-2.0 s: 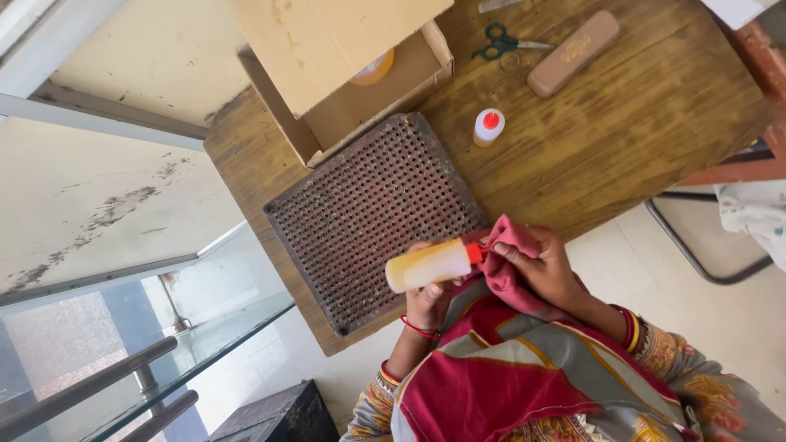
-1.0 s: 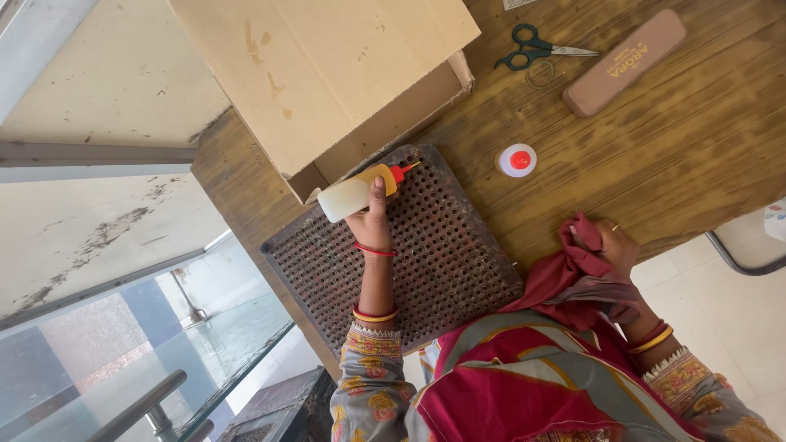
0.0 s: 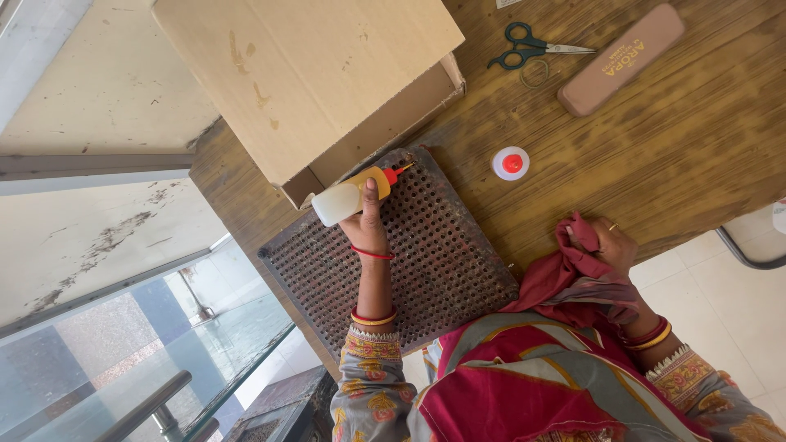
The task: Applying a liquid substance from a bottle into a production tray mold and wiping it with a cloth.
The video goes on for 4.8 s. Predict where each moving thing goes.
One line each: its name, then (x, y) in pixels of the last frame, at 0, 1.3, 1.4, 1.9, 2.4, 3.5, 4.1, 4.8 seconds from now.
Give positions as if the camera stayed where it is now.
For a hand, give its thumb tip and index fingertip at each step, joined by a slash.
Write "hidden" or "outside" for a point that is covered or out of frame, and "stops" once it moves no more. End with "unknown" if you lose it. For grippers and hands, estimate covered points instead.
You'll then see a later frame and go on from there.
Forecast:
squeeze bottle of yellow liquid with red nozzle: (354, 195) (476, 318) (486, 324) (493, 330) (473, 318) (526, 323) (513, 311) (493, 314)
pink-red striped cloth: (570, 275) (563, 388) (567, 394) (571, 395) (647, 328) (640, 397) (680, 354) (730, 370)
left hand: (369, 183)/(361, 179) (477, 319)/(516, 290) (491, 329)/(529, 298) (494, 337)/(533, 301) (462, 321)/(495, 292) (518, 322)/(554, 300) (499, 308)/(537, 289) (479, 316)/(519, 284)
right hand: (565, 228)/(582, 229) (553, 334)/(553, 323) (560, 341)/(568, 325) (573, 341)/(582, 325) (741, 264)/(720, 265) (620, 328)/(643, 327) (736, 271)/(724, 278) (761, 275)/(737, 288)

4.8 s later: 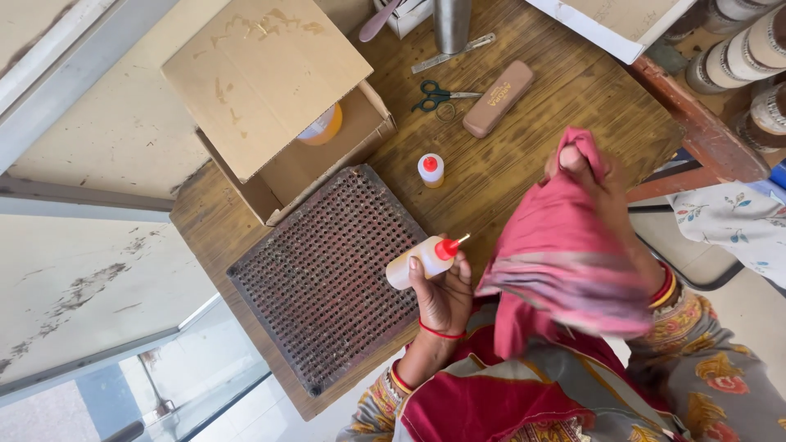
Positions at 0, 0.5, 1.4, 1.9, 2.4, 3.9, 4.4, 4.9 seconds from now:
squeeze bottle of yellow liquid with red nozzle: (421, 263) (423, 257) (327, 219) (323, 218) (325, 218) (332, 225) (332, 231) (335, 233)
pink-red striped cloth: (565, 246) (499, 289) (501, 251) (499, 250) stops
left hand: (408, 261)/(440, 239) (416, 256)/(447, 236) (339, 207)/(333, 206) (336, 204)/(328, 206) (337, 204)/(329, 207) (343, 214)/(335, 215) (346, 221)/(338, 219) (349, 223)/(339, 222)
right hand: (555, 169)/(555, 190) (482, 237)/(478, 220) (509, 227)/(518, 223) (509, 230)/(523, 228) (508, 230)/(522, 229) (506, 223)/(518, 223) stops

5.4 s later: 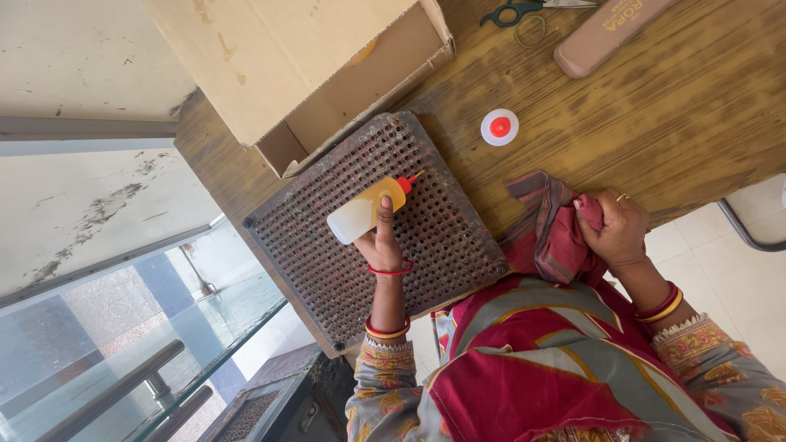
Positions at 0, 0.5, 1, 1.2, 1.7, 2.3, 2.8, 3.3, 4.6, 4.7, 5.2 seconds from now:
squeeze bottle of yellow liquid with red nozzle: (368, 210) (372, 219) (374, 225) (380, 228) (381, 235) (389, 235) (393, 237) (397, 246) (408, 257) (408, 257) (410, 263)
left hand: (384, 202)/(372, 193) (389, 212)/(375, 202) (397, 217)/(381, 205) (398, 221)/(384, 210) (399, 226)/(382, 212) (413, 228)/(395, 214) (411, 233)/(397, 220) (415, 241)/(400, 227) (429, 253)/(414, 238) (428, 252)/(414, 238) (432, 260)/(418, 242)

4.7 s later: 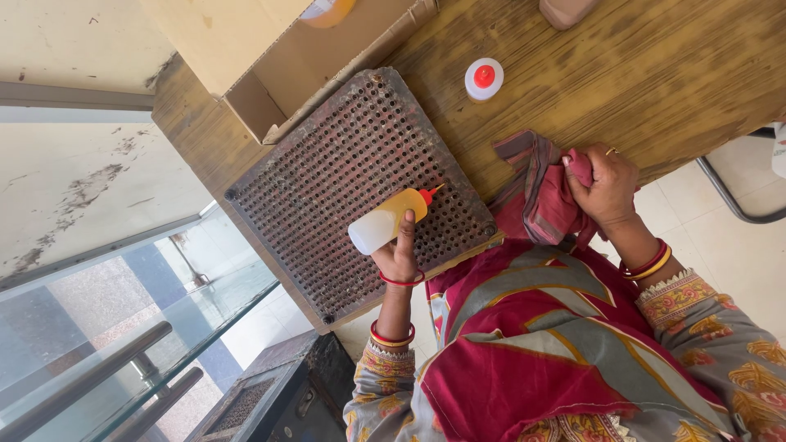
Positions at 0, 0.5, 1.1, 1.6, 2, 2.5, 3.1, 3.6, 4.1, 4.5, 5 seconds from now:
squeeze bottle of yellow liquid with red nozzle: (389, 221) (392, 226) (394, 229) (398, 233) (401, 234) (405, 240) (410, 246) (410, 249) (413, 248) (415, 252) (413, 256)
left hand: (409, 214)/(395, 203) (413, 222)/(399, 205) (417, 226)/(403, 212) (422, 228)/(406, 213) (422, 230)/(408, 212) (427, 237)/(412, 221) (432, 244)/(416, 225) (434, 247)/(418, 225) (433, 248)/(419, 228) (437, 254)/(426, 233) (437, 259)/(424, 237)

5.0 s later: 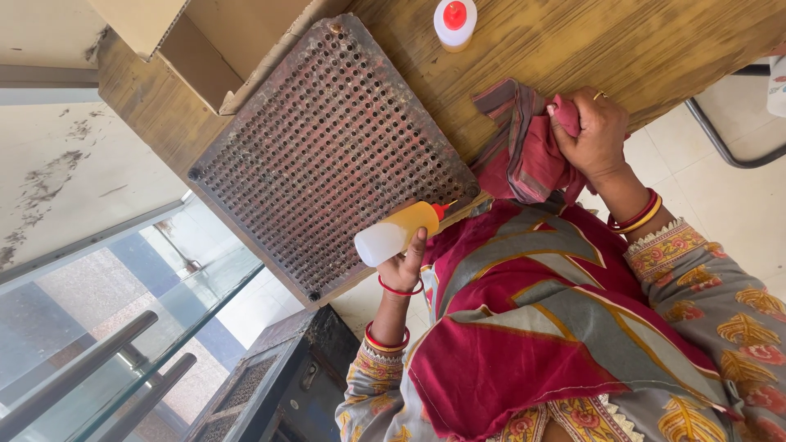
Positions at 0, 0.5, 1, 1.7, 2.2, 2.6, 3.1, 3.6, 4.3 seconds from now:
squeeze bottle of yellow liquid with red nozzle: (399, 232) (396, 234) (390, 230) (385, 227) (379, 222) (374, 221) (376, 217) (372, 211) (368, 204)
left hand: (424, 233)/(410, 211) (417, 233)/(404, 211) (411, 228)/(397, 206) (404, 222)/(390, 204) (398, 216)/(385, 201) (396, 216)/(380, 198) (396, 210)/(382, 195) (390, 204)/(378, 191) (383, 198)/(369, 184)

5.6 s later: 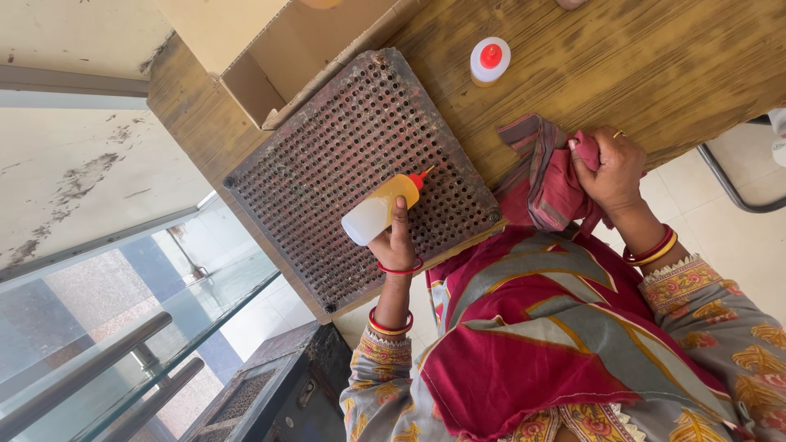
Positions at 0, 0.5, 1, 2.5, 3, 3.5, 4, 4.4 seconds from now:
squeeze bottle of yellow liquid with red nozzle: (382, 209) (376, 203) (373, 202) (361, 183) (360, 181) (355, 175) (349, 167) (346, 167)
left hand: (400, 202)/(386, 189) (394, 194)/(381, 182) (393, 193)/(379, 180) (378, 175)/(366, 164) (381, 172)/(365, 160) (371, 165)/(359, 155) (364, 157)/(353, 147) (364, 156)/(351, 146)

